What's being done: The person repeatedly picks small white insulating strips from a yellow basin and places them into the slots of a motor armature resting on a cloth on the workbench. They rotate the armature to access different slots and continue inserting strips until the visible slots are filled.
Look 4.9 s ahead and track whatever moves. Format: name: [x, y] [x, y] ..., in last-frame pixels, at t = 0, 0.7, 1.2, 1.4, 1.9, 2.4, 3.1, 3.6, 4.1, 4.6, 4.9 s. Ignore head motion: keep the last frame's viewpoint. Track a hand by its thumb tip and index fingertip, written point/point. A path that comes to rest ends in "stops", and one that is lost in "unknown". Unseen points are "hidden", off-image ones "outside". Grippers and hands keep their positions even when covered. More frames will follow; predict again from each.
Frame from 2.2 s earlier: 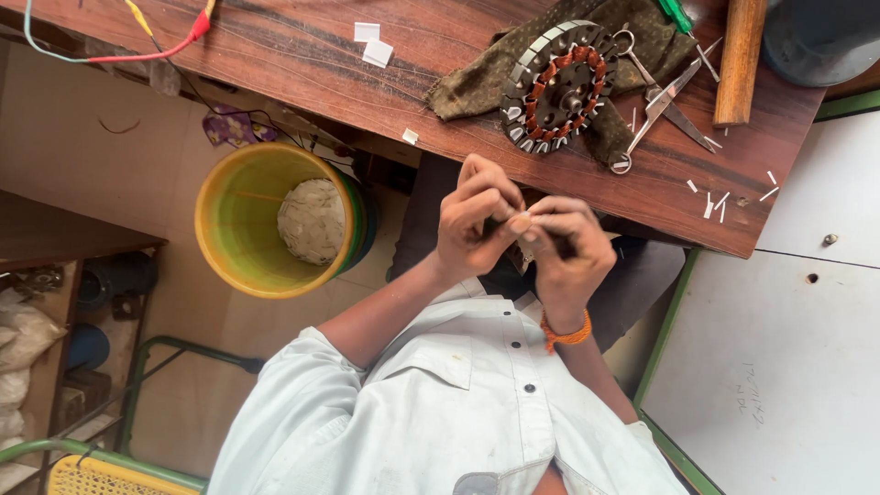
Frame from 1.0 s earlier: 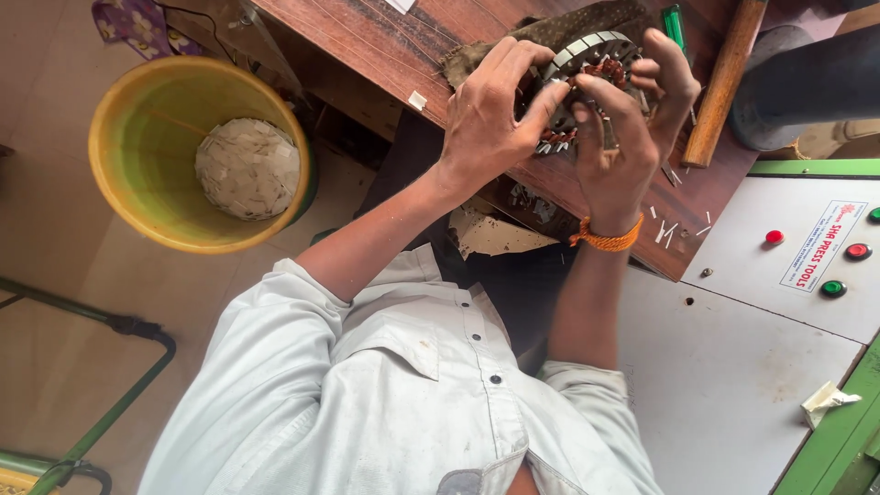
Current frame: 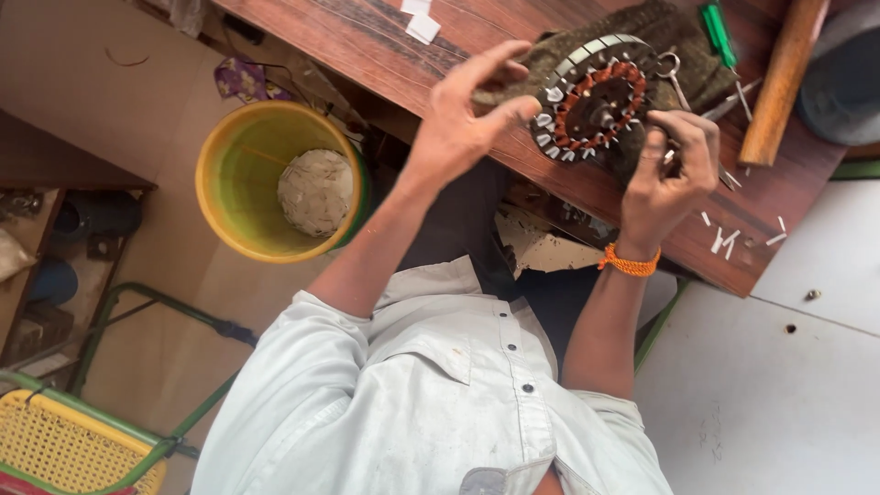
white insulating strip: [424, 28] [424, 28] [424, 28] [420, 24] [496, 126] [519, 199] [523, 211] [567, 143] [560, 67] [558, 71] hidden
left hand: [527, 107]/[519, 60] [566, 94]/[555, 86] [443, 25]/[443, 6] [423, 23]/[420, 12] [485, 123]/[486, 113] [516, 204]/[509, 194] [536, 228]/[511, 209] [533, 124]/[526, 126] [560, 105]/[569, 45] [568, 96]/[569, 44] [576, 77]/[566, 52]
right hand: [656, 123]/[656, 116] [660, 125]/[656, 121] [662, 126]/[656, 124] [661, 124]/[656, 120] [650, 144]/[645, 137] [530, 204]/[542, 192] [542, 237]/[554, 218] [580, 158]/[590, 162] [591, 61]/[596, 71] [578, 101]/[591, 84] [625, 148]/[628, 140]

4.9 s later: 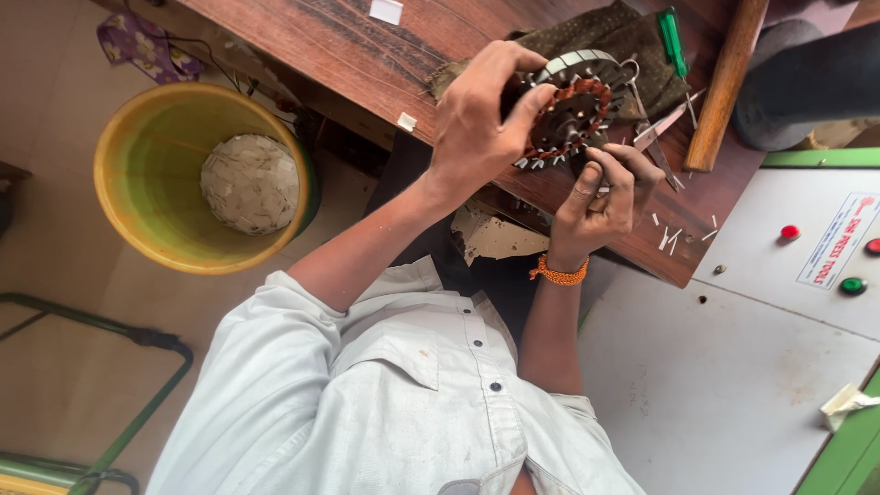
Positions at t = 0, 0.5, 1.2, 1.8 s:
copper-wound motor armature: [565, 110] [577, 108] [639, 124] [637, 129]
left hand: [548, 90]/[539, 63] [559, 125]/[553, 76] [648, 168]/[650, 92] [636, 190]/[637, 101]
right hand: [591, 160]/[592, 151] [605, 155]/[625, 113] [625, 193]/[666, 118] [613, 205]/[661, 124]

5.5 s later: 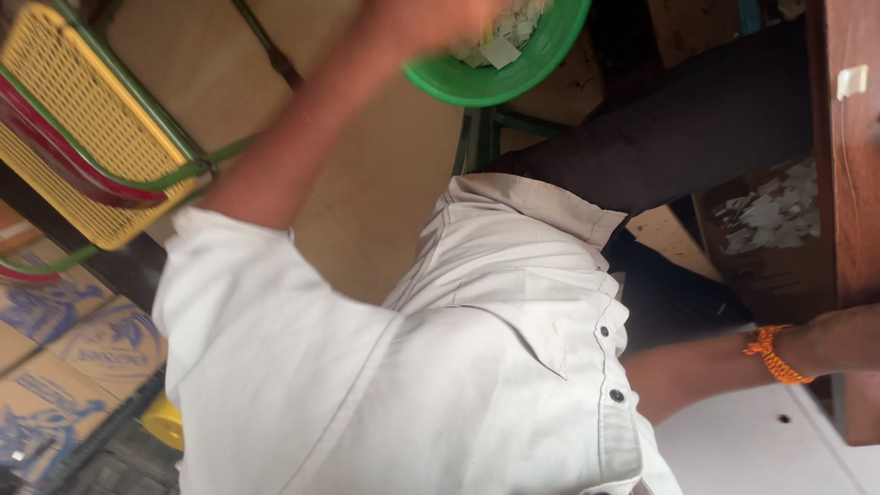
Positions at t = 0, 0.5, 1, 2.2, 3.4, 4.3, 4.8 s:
green bucket with yellow tag: hidden [432, 6] outside outside [397, 51] [387, 38] [381, 30]
green plastic bucket: hidden [485, 70] [520, 80] [531, 108] [463, 138] [623, 185] hidden

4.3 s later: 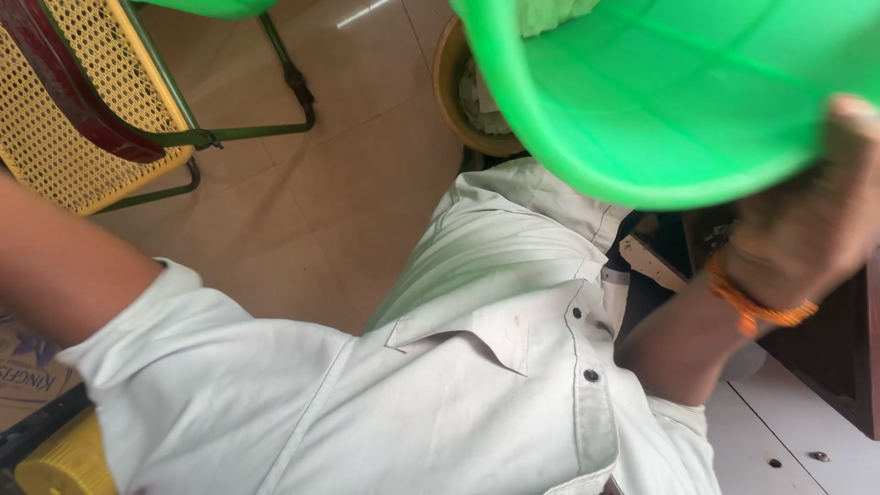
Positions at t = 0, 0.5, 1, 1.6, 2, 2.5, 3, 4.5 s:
green bucket with yellow tag: outside outside [531, 32] stops

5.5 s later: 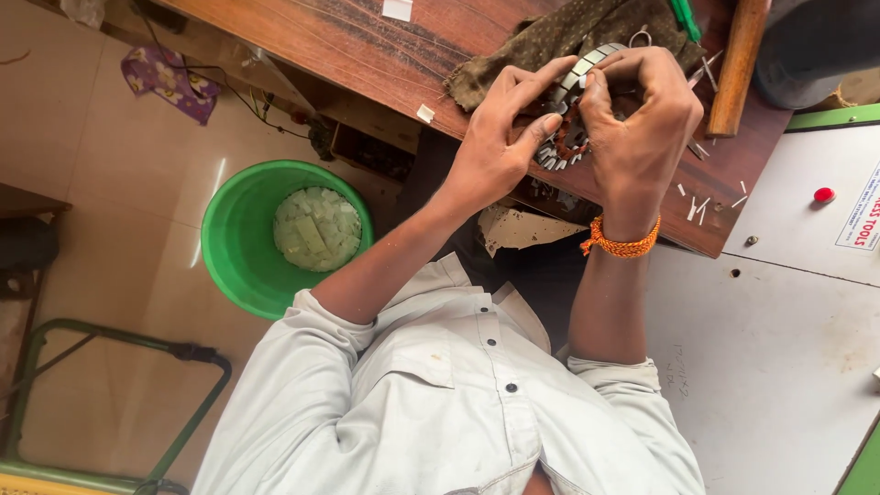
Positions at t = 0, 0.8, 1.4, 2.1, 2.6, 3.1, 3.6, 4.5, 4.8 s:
copper-wound motor armature: [580, 106] [589, 105] [615, 188] [594, 206] [590, 188] [604, 155] [592, 106] [590, 106] [598, 101]
left hand: [558, 122]/[570, 56] [583, 85]/[577, 51] [598, 219]/[628, 176] [594, 243]/[585, 225] [601, 218]/[602, 192] [597, 180]/[615, 142] [574, 125]/[569, 53] [590, 121]/[582, 54] [598, 118]/[595, 42]
right hand: [597, 75]/[603, 80] [634, 112]/[632, 98] [632, 168]/[661, 148] [623, 197]/[651, 191] [614, 177]/[653, 171] [636, 141]/[672, 108] [634, 109]/[659, 64] [621, 83]/[629, 66] [621, 65]/[635, 52]

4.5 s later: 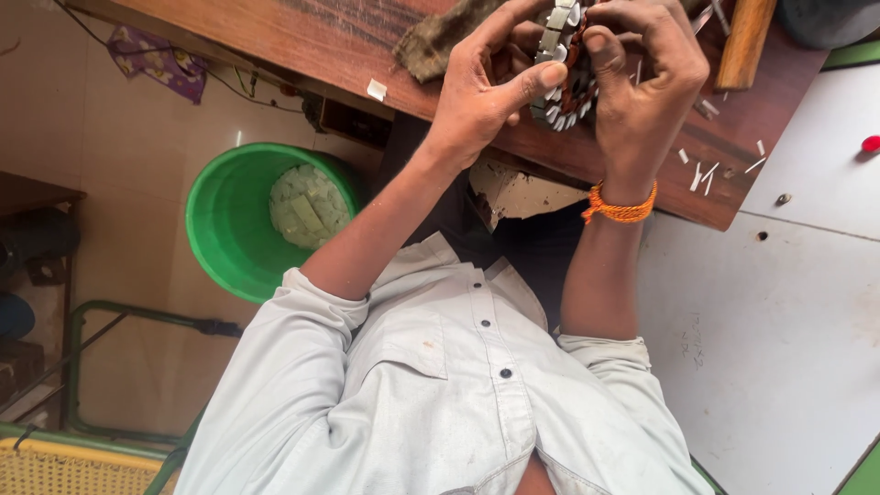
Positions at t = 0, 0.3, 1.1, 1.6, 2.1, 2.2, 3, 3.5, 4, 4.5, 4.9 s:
copper-wound motor armature: [567, 60] [576, 53] [582, 35] [580, 37] [577, 30] [575, 31] [581, 21] [572, 23] [570, 17] [569, 22] [574, 27]
left hand: [558, 79]/outside [561, 77]/outside [563, 68]/outside [562, 71]/outside [545, 23]/outside [545, 25]/outside [553, 10]/outside outside outside outside [523, 65]/outside
right hand: [582, 33]/[597, 10] [584, 10]/outside [602, 77]/outside [608, 91]/outside [600, 100]/outside [596, 94]/outside [584, 87]/outside [573, 93]/outside [572, 85]/outside [567, 83]/[574, 2] [565, 31]/outside

